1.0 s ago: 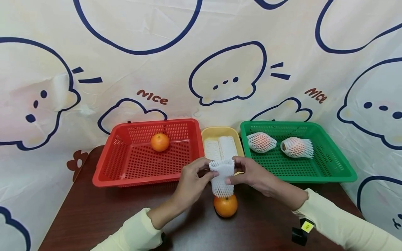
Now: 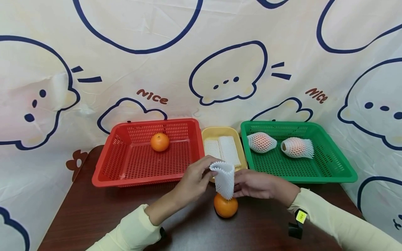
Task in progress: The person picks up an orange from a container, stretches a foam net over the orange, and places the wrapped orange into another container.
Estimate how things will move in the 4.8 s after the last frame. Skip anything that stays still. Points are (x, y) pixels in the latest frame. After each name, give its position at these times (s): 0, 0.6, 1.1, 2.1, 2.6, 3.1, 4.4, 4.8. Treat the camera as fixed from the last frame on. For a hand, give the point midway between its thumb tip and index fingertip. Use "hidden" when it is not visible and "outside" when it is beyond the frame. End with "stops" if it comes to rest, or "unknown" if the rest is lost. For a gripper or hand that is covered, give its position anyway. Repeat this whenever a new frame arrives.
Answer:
white foam net: (224, 180) (222, 174) (222, 166) (236, 160) (227, 163) (226, 174) (227, 203) (225, 204)
left hand: (217, 170) (213, 161) (209, 171) (217, 172) (212, 171) (208, 158) (209, 193) (212, 195)
right hand: (220, 181) (218, 180) (219, 169) (220, 165) (225, 157) unknown

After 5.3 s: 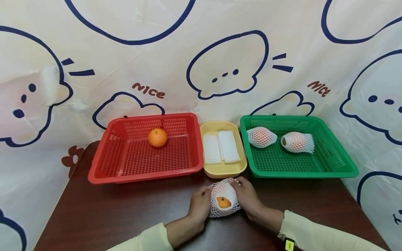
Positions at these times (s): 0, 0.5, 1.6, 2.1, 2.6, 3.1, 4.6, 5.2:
orange: (224, 199) (222, 197) (219, 199) (216, 192) (217, 187) (222, 182) (231, 181) (267, 142)
white foam net: (224, 198) (222, 198) (219, 200) (216, 197) (217, 194) (223, 188) (232, 187) (269, 143)
left hand: (210, 187) (207, 188) (210, 189) (207, 183) (205, 191) (208, 180) (222, 177) (249, 172)
right hand: (226, 183) (224, 180) (222, 184) (221, 189) (215, 185) (224, 175) (230, 175) (263, 143)

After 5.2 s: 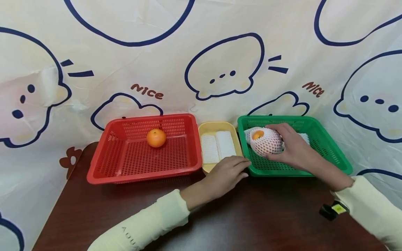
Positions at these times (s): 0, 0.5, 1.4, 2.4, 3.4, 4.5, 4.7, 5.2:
orange: (264, 141) (265, 153) (262, 156) stops
white foam net: (266, 142) (263, 154) (259, 156) (259, 155) (265, 157) stops
orange: (156, 138) (156, 138) (156, 138) (156, 138) (156, 138) (149, 143) (149, 143) (153, 133)
left hand: (246, 170) (258, 171) (257, 172) (249, 174) (106, 175) stops
right hand: (260, 142) (258, 153) (253, 155) (253, 153) (151, 128) (142, 144) (142, 144) (145, 134)

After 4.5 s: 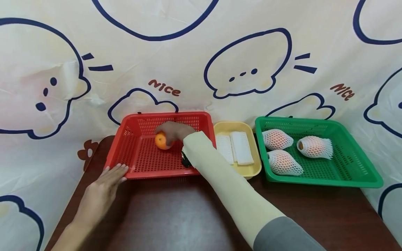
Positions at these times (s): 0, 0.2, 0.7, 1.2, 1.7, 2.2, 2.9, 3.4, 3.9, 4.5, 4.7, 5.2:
orange: (164, 140) (164, 140) (168, 131) (186, 132) (219, 145) (234, 159) (237, 188) (236, 202) (234, 206) stops
left hand: (123, 173) (122, 173) (123, 171) (150, 150) (208, 145) (229, 159) (232, 189) (231, 200) (231, 205) (229, 207) stops
right hand: (156, 141) (156, 140) (160, 131) (178, 131) (212, 142) (228, 157) (233, 187) (233, 199) (231, 204) (229, 203) (231, 178) (236, 148)

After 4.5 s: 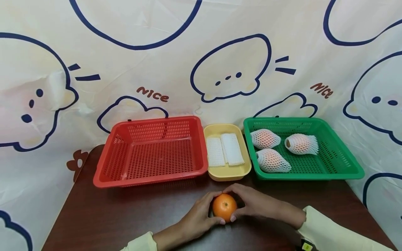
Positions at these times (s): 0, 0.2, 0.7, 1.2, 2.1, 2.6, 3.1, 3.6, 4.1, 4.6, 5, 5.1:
white foam net: (232, 149) (232, 149) (232, 149) (230, 149) (225, 148) (227, 143) (222, 147) (222, 155) (218, 157) (211, 162) stops
left hand: (221, 207) (221, 207) (220, 207) (220, 206) (220, 207) (220, 202) (208, 162) (209, 150) (207, 150) stops
right hand: (221, 204) (222, 179) (227, 150) unknown

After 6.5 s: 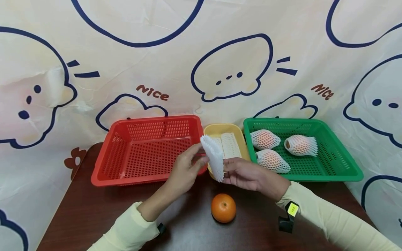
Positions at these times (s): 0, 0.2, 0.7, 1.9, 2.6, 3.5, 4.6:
white foam net: (214, 158) (215, 151) (214, 150) (227, 149) (220, 162) (226, 204) (227, 206)
left hand: (206, 151) (201, 150) (203, 153) (208, 158) (199, 145) (207, 194) (211, 196)
right hand: (212, 166) (212, 160) (213, 156) (217, 156) (223, 158) (226, 188) (227, 187)

